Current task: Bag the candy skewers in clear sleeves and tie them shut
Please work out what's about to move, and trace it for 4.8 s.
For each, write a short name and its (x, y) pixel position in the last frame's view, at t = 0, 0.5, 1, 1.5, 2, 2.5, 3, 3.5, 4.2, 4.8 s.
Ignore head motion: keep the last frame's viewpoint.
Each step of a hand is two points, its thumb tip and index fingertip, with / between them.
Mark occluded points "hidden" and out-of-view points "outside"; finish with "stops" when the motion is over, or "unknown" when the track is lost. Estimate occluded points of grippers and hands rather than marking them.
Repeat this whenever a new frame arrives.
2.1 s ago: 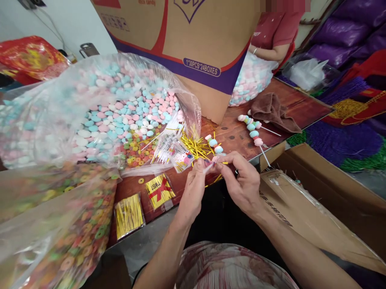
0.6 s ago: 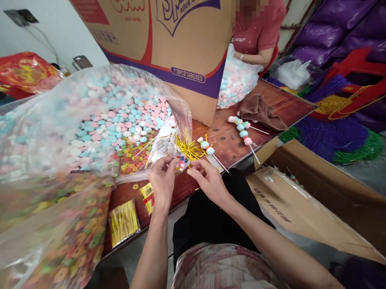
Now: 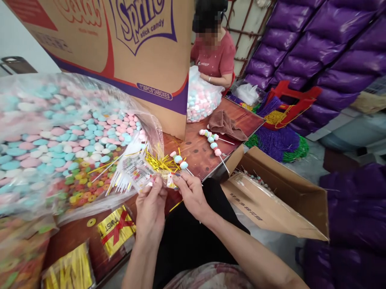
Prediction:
candy skewer with pink bottom marshmallow: (213, 143) (213, 143) (210, 147) (177, 179) (172, 188) (170, 187) (168, 191) (168, 193) (166, 190) (167, 190)
clear printed sleeve: (164, 181) (169, 180) (155, 179) (145, 180) (148, 184) (150, 182) (152, 184) (151, 186) (151, 182) (151, 181)
left hand: (163, 176)/(158, 180) (160, 172)/(155, 175) (140, 175)/(144, 176) (133, 176)/(139, 179) (138, 178)/(146, 177) (141, 177)/(149, 175) (152, 179)/(155, 177) (152, 179)/(157, 180) (155, 180)/(157, 180) (154, 182)/(158, 181)
right hand: (173, 177)/(177, 190) (197, 166)/(202, 181) (223, 158)/(221, 162) (208, 185)/(205, 188) (202, 192)/(199, 197) (196, 193)/(193, 198) (192, 196)/(191, 203) (193, 196)/(189, 203) (189, 202)/(184, 206) (191, 200)/(184, 205)

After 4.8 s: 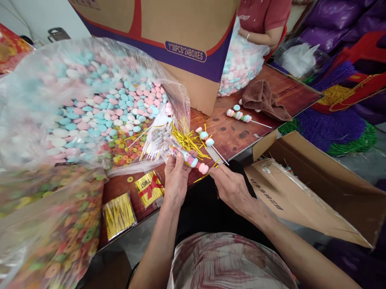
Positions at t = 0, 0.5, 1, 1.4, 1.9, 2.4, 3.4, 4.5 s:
candy skewer with pink bottom marshmallow: (192, 161) (193, 161) (193, 163) (192, 163) (191, 163) (187, 159) (190, 169) (180, 163)
left hand: (181, 151)/(183, 152) (180, 151)/(184, 151) (187, 153)/(186, 152) (186, 152)/(185, 153) (193, 154)/(195, 159) (197, 155)/(203, 159) (176, 145)/(188, 157) (173, 147)/(182, 155)
right hand: (216, 174)/(208, 178) (214, 175)/(212, 177) (214, 176)/(209, 182) (214, 179)/(206, 181) (206, 177)/(206, 181) (201, 174)/(198, 177) (213, 176)/(211, 183) (201, 181)/(196, 182)

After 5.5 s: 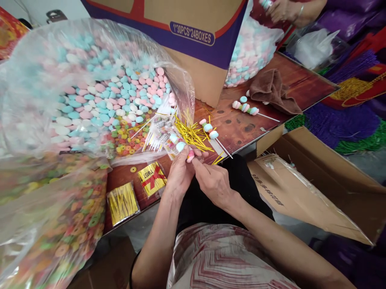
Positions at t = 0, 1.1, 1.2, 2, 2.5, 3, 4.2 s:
candy skewer with pink bottom marshmallow: (181, 147) (181, 134) (181, 137) (179, 147) (172, 140) (174, 138) (166, 138)
clear printed sleeve: (178, 143) (180, 134) (180, 136) (177, 144) (171, 139) (173, 137) (166, 137)
left hand: (190, 144)/(195, 151) (202, 147)/(213, 153) (205, 151)/(212, 159) (190, 138)/(189, 144) (187, 142)/(192, 145) (200, 150)/(206, 151) (171, 153)/(172, 153)
right hand: (198, 166)/(191, 158) (196, 161)/(186, 151) (199, 158)/(189, 148) (196, 171)/(190, 169) (197, 164)/(198, 174) (194, 163)/(200, 177) (195, 134)/(192, 138)

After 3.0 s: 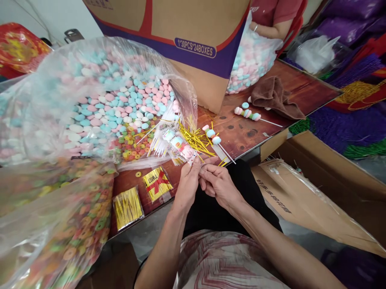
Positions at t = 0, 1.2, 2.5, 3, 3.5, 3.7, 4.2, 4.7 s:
candy skewer with pink bottom marshmallow: (179, 144) (171, 144) (197, 140) (201, 142) (202, 141) (200, 140) (200, 139) (206, 157)
clear printed sleeve: (178, 143) (171, 143) (197, 139) (201, 141) (202, 139) (200, 139) (200, 138) (205, 157)
gold twist tie: hidden (193, 139) (187, 154) (198, 166) (200, 166) (201, 166) (204, 166) hidden
left hand: (204, 156)/(210, 157) (176, 159)/(177, 158) (196, 160)/(189, 163) (197, 161)/(190, 168) (201, 161)/(200, 159) (200, 160)/(198, 160) (201, 158)/(199, 160) (203, 155)/(216, 166)
right hand: (198, 168)/(204, 182) (198, 139)/(196, 143) (196, 159)/(199, 164) (202, 161)/(205, 165) (201, 159)/(205, 163) (202, 158)/(206, 164) (204, 164)/(199, 165) (220, 157)/(215, 162)

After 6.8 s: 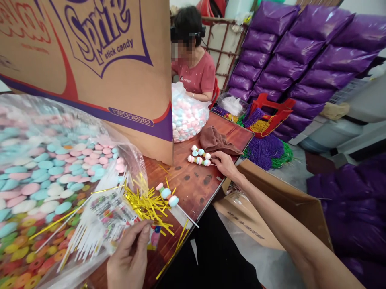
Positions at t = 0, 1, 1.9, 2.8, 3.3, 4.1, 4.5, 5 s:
pastel candy skewer: (166, 193) (166, 193) (173, 218) (171, 222) (169, 221) (175, 199) stops
pastel candy skewer: (199, 161) (187, 190) stops
pastel candy skewer: (201, 153) (185, 179) stops
clear printed sleeve: (150, 234) hidden hidden hidden hidden (138, 257) stops
left hand: (148, 228)/(147, 222) (175, 182)/(176, 182) (158, 210)/(155, 200) (163, 217)/(165, 209) (162, 218)/(167, 209) (59, 267)/outside outside (96, 233)/(94, 264)
right hand: (214, 159)/(209, 158) (187, 213)/(189, 213) (203, 229)/(202, 238) (190, 237)/(188, 243) (186, 235)/(183, 241) (198, 212)/(197, 204) (174, 260)/(167, 259) (177, 249)/(169, 253)

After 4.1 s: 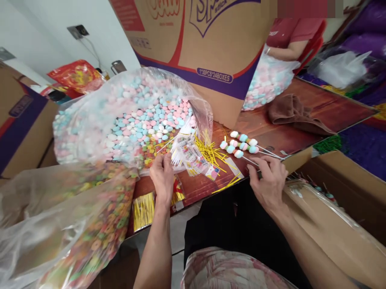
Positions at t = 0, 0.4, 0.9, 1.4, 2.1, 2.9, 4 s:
pastel candy skewer: (232, 149) (232, 149) (232, 149) (232, 149) (232, 149) (232, 149) (225, 159)
clear printed sleeve: (206, 169) (206, 169) (206, 169) (202, 161) (210, 160) (212, 165) (200, 156)
left hand: (169, 154)/(169, 164) (156, 158)/(156, 160) (183, 146)/(181, 161) (198, 159)/(199, 164) (210, 170)/(212, 177) (205, 161)/(202, 162) (188, 151)/(191, 157)
right hand: (251, 163)/(251, 158) (225, 181)/(221, 178) (229, 175)/(223, 174) (223, 176)/(218, 177) (211, 157)/(218, 165) (224, 163)/(232, 178) (255, 171)/(249, 172)

